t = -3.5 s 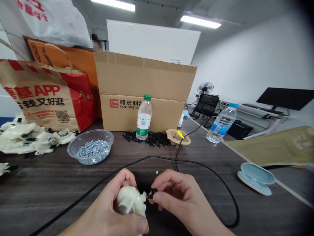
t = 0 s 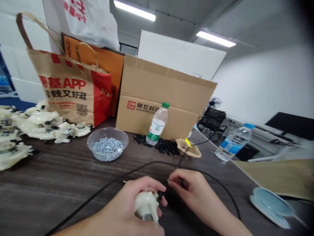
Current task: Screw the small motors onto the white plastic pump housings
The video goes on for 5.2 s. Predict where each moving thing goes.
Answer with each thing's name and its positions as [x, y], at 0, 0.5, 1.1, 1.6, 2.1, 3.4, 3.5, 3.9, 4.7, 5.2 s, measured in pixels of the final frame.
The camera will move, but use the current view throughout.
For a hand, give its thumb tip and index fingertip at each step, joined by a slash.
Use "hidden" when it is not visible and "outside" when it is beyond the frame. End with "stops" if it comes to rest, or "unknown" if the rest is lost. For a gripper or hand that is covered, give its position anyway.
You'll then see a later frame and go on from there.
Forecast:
white pump housing with motor: [147, 206] [147, 205] [147, 203] [148, 206] [150, 207] [151, 229] [151, 228] [151, 225] [152, 223] [150, 222]
small black plastic piece: [160, 195] [160, 193] [159, 192] [161, 193] [161, 194] [167, 210] [168, 210] [167, 211] [168, 204] [164, 209]
small silver screw: [168, 180] [168, 188] [168, 201] [161, 202] [161, 204] [163, 218] [163, 219] [163, 217] [164, 212] [163, 213]

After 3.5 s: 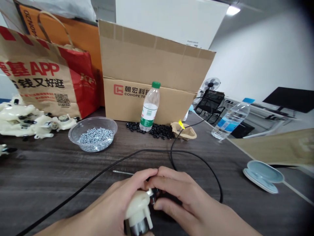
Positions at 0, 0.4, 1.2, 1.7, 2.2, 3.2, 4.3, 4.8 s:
white pump housing with motor: [139, 212] [138, 209] [136, 208] [135, 207] [134, 208] [113, 160] [118, 164] [118, 163]
small black plastic piece: [155, 193] [154, 194] [154, 187] [151, 193] [149, 194] hidden [123, 149] [123, 145]
small silver screw: [154, 200] [153, 199] [152, 195] [152, 195] [150, 196] [123, 146] [126, 149] [125, 149]
black-handled screwdriver: [146, 176] [146, 176] [146, 176] [146, 176] [146, 176] [168, 158] [162, 166] [160, 168]
left hand: [144, 229]/[157, 170] outside/[159, 174] [139, 222]/[162, 174] [141, 223]/[164, 191] [142, 224]/[161, 200] [126, 160]/[127, 144] [129, 164]/[131, 147] [128, 161]/[130, 137]
right hand: [155, 202]/[142, 201] [153, 202]/[140, 193] [151, 198]/[159, 187] [151, 195]/[161, 191] [150, 195]/[159, 195] [173, 163]/[166, 158] [166, 172]/[159, 161] [166, 172]/[157, 166]

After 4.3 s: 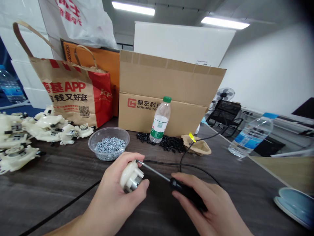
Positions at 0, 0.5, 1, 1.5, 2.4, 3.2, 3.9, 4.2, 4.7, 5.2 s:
black-handled screwdriver: [176, 184] [173, 185] [173, 186] [172, 187] [170, 187] [170, 189] [170, 188] [171, 188] [173, 187] [175, 186]
left hand: [141, 178]/[143, 161] [140, 174]/[143, 150] [141, 177]/[144, 153] [142, 175]/[142, 152] [144, 175]/[141, 153] stops
right hand: [179, 190]/[172, 178] [179, 191]/[169, 183] [176, 190]/[172, 184] [176, 192]/[172, 189] [173, 195]/[172, 192] [174, 196]/[169, 196] [177, 195]/[171, 194] [174, 196]/[173, 190] [180, 197]/[175, 198] [180, 197]/[174, 199]

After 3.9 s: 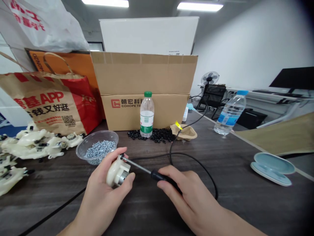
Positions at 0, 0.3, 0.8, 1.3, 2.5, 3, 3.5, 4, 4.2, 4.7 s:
white pump housing with motor: [118, 173] [119, 174] [117, 174] [118, 176] [122, 183] [126, 187] [130, 220] [128, 218] [130, 218] [126, 207]
small black plastic piece: [122, 156] [123, 157] [122, 157] [123, 158] hidden [137, 167] [153, 206] [151, 201] [152, 200] [135, 175]
small silver screw: [125, 159] [125, 160] [124, 160] [125, 161] [130, 169] [139, 172] [149, 207] [147, 199] [147, 198] [134, 178]
black-handled screwdriver: [156, 175] [157, 175] [157, 174] [158, 173] [168, 189] [162, 182] [164, 195] [164, 195] [164, 195] [162, 190]
left hand: [130, 170]/[126, 150] [132, 171]/[125, 151] [131, 171]/[125, 151] [131, 173]/[126, 152] [131, 178]/[135, 161] [139, 191]/[131, 162] [141, 186]/[142, 188] [135, 185]/[140, 183] [138, 183]/[141, 182] [132, 182]/[145, 183]
right hand: [162, 181]/[158, 181] [161, 181]/[159, 177] [164, 181]/[161, 183] [164, 181]/[160, 184] [161, 173]/[173, 205] [159, 183]/[165, 183] [152, 207]/[148, 213] [150, 208]/[153, 215] [154, 202]/[153, 209] [162, 189]/[161, 180]

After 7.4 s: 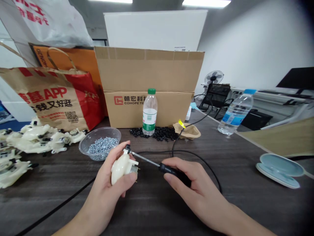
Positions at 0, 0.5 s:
left hand: [138, 168]/[127, 142] [139, 168]/[135, 156]
right hand: [168, 173]/[159, 167] [169, 171]/[165, 165]

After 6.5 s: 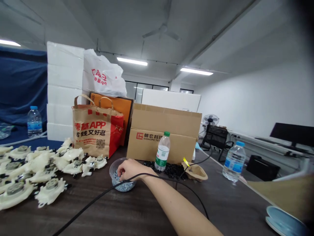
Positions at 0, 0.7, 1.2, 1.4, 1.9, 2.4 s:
white pump housing with motor: hidden hidden [164, 235] [170, 214] [160, 209] [167, 220]
right hand: [118, 182]/[119, 177] [126, 169]/[128, 165] [178, 220]/[172, 222] [183, 213]/[184, 217] [181, 215]/[179, 220] [181, 214]/[179, 215]

